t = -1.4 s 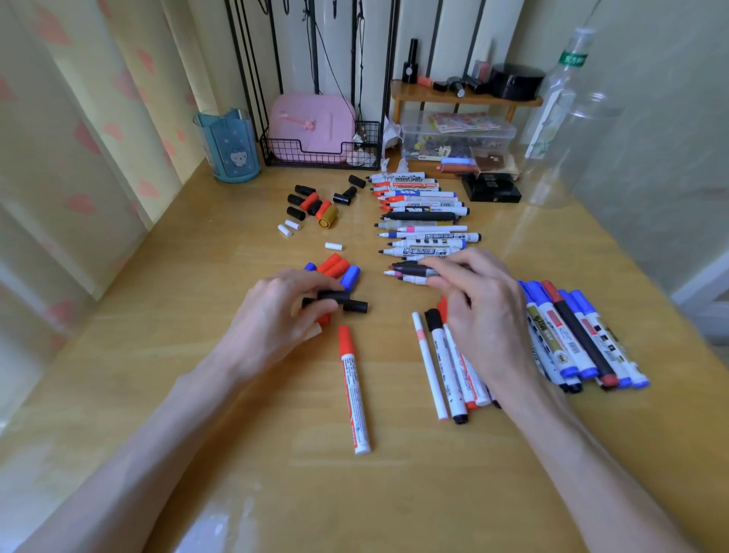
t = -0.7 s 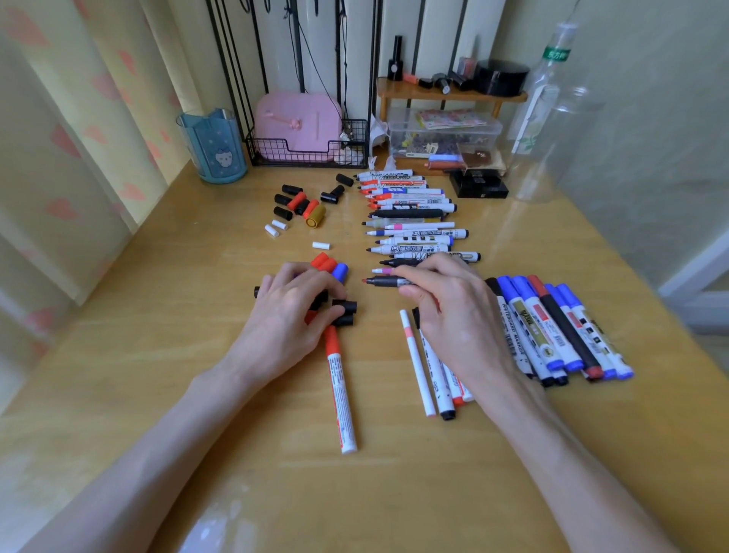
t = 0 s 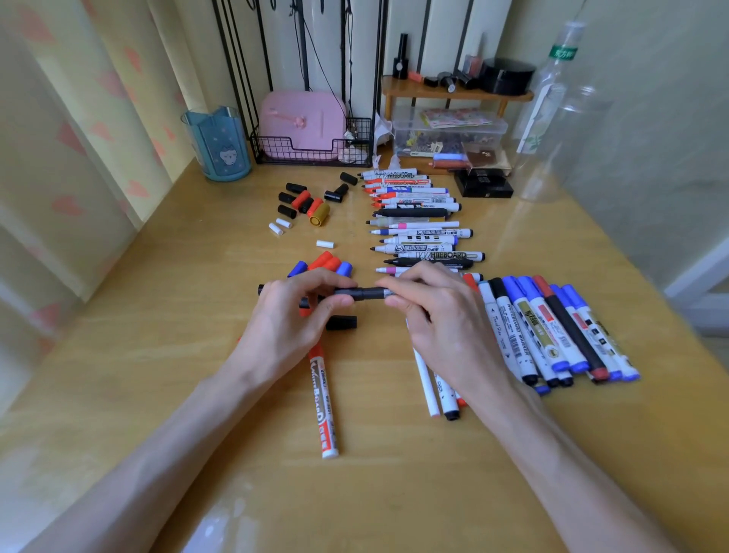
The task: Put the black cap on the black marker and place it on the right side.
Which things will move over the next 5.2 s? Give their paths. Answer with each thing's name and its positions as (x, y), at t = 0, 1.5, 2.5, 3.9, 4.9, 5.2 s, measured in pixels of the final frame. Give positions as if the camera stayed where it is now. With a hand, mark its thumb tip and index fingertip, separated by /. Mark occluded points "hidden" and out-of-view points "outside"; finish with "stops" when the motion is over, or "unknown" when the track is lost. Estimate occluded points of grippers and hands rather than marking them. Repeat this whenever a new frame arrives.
dark marker with gray grip: (387, 293) (375, 286) (402, 288) (380, 296) (477, 289) (523, 295)
red marker cap: hidden hidden (307, 317) (321, 299) (439, 271) (502, 278)
black marker cap: (346, 294) (335, 289) (319, 293) stops
left hand: (350, 296)/(355, 289) (339, 285)/(343, 302) (308, 304)/(317, 285) (328, 308)/(328, 299) (356, 305)/(363, 286) (383, 305)/(398, 287)
right hand: (398, 295)/(382, 282) (411, 281)/(384, 274) (410, 290)/(397, 279) (389, 299)/(379, 283) (448, 282)/(454, 279) (499, 291)/(508, 281)

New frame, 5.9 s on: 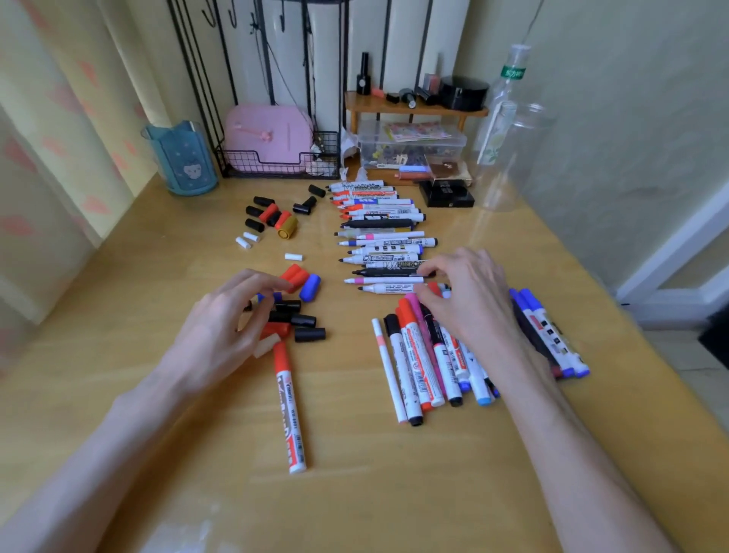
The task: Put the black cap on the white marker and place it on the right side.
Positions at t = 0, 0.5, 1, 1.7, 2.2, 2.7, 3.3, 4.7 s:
red marker cap: (434, 288) (450, 291) (466, 294) stops
white whiteboard marker with black tip: (390, 288) (383, 291) (370, 292) (344, 310) (367, 296) (368, 300) (364, 293) (368, 291)
white marker with red cap: (288, 406) (288, 406) (313, 399) (298, 400) stops
thin white marker with orange band: (390, 371) (390, 371) (361, 376) (351, 378) stops
black marker cap: (310, 334) (310, 334) (316, 320) (306, 314) (300, 314) (295, 341) stops
black marker cap: hidden hidden hidden hidden hidden (286, 312) (306, 300) (290, 306)
left hand: (269, 304)/(290, 290) (270, 309)/(275, 300) (310, 326)/(305, 314) (303, 319)/(310, 306) (301, 322)/(306, 312) (297, 316)/(304, 303) (310, 306)/(307, 295) (291, 315)/(298, 299)
right hand: (417, 282)/(422, 269) (383, 290)/(386, 279) (370, 293)/(368, 288) (345, 311)/(341, 300) (366, 299)/(359, 288) (363, 304)/(358, 292) (364, 297)/(356, 282) (374, 297)/(364, 280)

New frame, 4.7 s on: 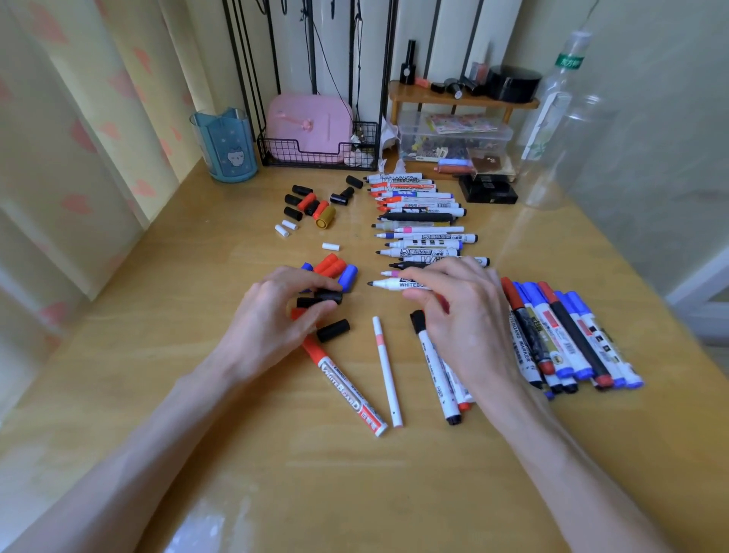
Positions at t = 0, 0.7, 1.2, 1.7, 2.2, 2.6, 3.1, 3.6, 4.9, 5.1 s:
white whiteboard marker with black tip: (408, 284) (404, 293) (387, 295) (373, 305) (398, 294) (396, 294) (389, 295) (375, 299) (404, 273) (415, 267)
black marker cap: (309, 302) (307, 304) (322, 296) (335, 307) (311, 304) stops
black marker cap: hidden hidden hidden hidden hidden (294, 276) (337, 298) (341, 299) (283, 310) (283, 310)
left hand: (329, 304)/(337, 288) (315, 310)/(313, 296) (337, 308)/(329, 295) (352, 313)/(347, 300) (292, 286)/(301, 274) (297, 285)/(296, 276) (341, 305)/(340, 293) (345, 304)/(347, 289) (303, 227)/(310, 218) (326, 201)/(328, 186)
right hand: (414, 291)/(405, 273) (399, 300)/(395, 281) (387, 302)/(381, 282) (377, 310)/(368, 295) (395, 301)/(389, 284) (392, 299)/(386, 283) (388, 300)/(380, 283) (389, 301)/(376, 287) (411, 285)/(399, 258) (421, 278)/(410, 250)

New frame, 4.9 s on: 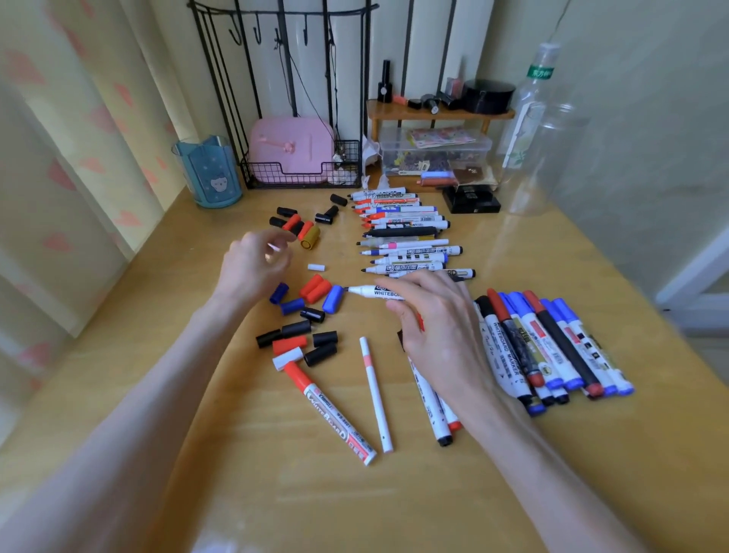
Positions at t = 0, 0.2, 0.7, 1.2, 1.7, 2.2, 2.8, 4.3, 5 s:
white whiteboard marker with black tip: (387, 292) (399, 284) (411, 275) (416, 280) (389, 305) (363, 321) (403, 295) (399, 294) (410, 280)
black marker cap: (323, 219) (323, 219) (325, 243) (326, 273) (319, 310) (324, 322) (323, 330) (329, 341) (338, 374)
left hand: (287, 250)/(293, 240) (310, 222)/(311, 207) (325, 223)/(315, 218) (333, 285)/(331, 269) (327, 325)/(327, 305) (332, 331)/(333, 310) (335, 338)/(334, 321) (341, 348)/(341, 334) (322, 232)/(321, 217)
right hand: (395, 303)/(382, 278) (405, 296)/(392, 269) (416, 289)/(406, 264) (412, 289)/(405, 270) (395, 311)/(381, 295) (379, 324)/(363, 307) (416, 304)/(398, 287) (416, 302)/(400, 282) (410, 287)/(407, 266)

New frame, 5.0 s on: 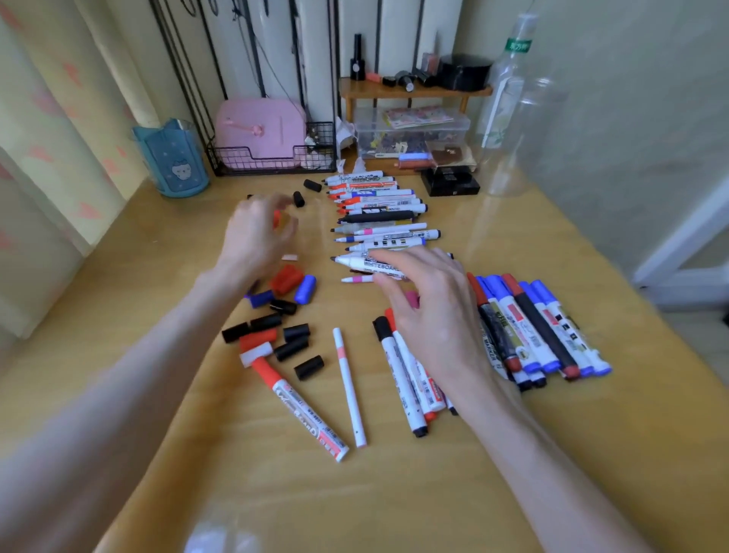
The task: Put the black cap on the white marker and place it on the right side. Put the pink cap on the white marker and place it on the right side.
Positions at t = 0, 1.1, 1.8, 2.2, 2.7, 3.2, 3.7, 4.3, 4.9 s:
white whiteboard marker with black tip: (380, 266) (337, 297) (311, 323) (328, 321) (471, 346) (480, 343) stops
thin white marker with pink band: (360, 278) (360, 278) (360, 278) (360, 278) (360, 278) (360, 278) (369, 281) (350, 276) (356, 254)
black marker cap: (298, 198) (283, 297) (286, 322) (301, 318) (447, 281) (457, 285) stops
left hand: (292, 218)/(291, 203) (283, 312)/(290, 295) (285, 329)/(295, 318) (308, 327)/(313, 306) (312, 322)/(324, 304) (308, 318)/(320, 305) (272, 311)/(286, 294) (271, 251)/(280, 238) (283, 272)/(280, 256)
right hand: (383, 274)/(378, 252) (353, 295)/(342, 272) (341, 314)/(328, 295) (322, 324)/(328, 310) (439, 295)/(451, 266) (434, 277)/(443, 255) (387, 271)/(382, 271) (363, 275)/(363, 273) (368, 252)/(353, 246)

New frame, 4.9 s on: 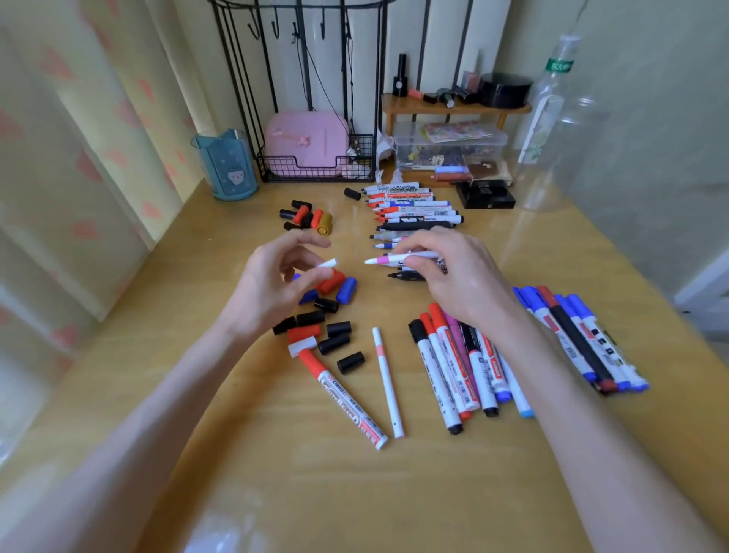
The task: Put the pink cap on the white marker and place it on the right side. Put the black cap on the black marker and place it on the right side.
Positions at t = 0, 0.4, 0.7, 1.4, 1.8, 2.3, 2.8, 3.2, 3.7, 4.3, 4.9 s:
thin white marker with pink band: (403, 259) (386, 296) (383, 307) (389, 301) (390, 299) (382, 307) (371, 317) (384, 309) (525, 313) hidden hidden
small white cap: (327, 265) (329, 311) (331, 318) (324, 303) (325, 303) (332, 315) (344, 323) (357, 313) (511, 288) hidden hidden
left hand: (331, 272)/(328, 258) (331, 318)/(334, 315) (334, 325)/(336, 322) (320, 308)/(332, 298) (328, 311)/(321, 307) (332, 323)/(332, 318) (341, 330)/(340, 334) (352, 320)/(351, 323) (419, 297)/(421, 275) (336, 280)/(346, 272) (316, 277)/(325, 266)
right hand: (410, 258)/(396, 252) (402, 295)/(384, 294) (398, 302)/(381, 300) (404, 298)/(390, 293) (407, 298)/(391, 291) (399, 304)/(383, 299) (399, 312)/(375, 309) (403, 306)/(388, 299) (522, 311)/(530, 314) (449, 270)/(446, 258) (424, 283)/(426, 270)

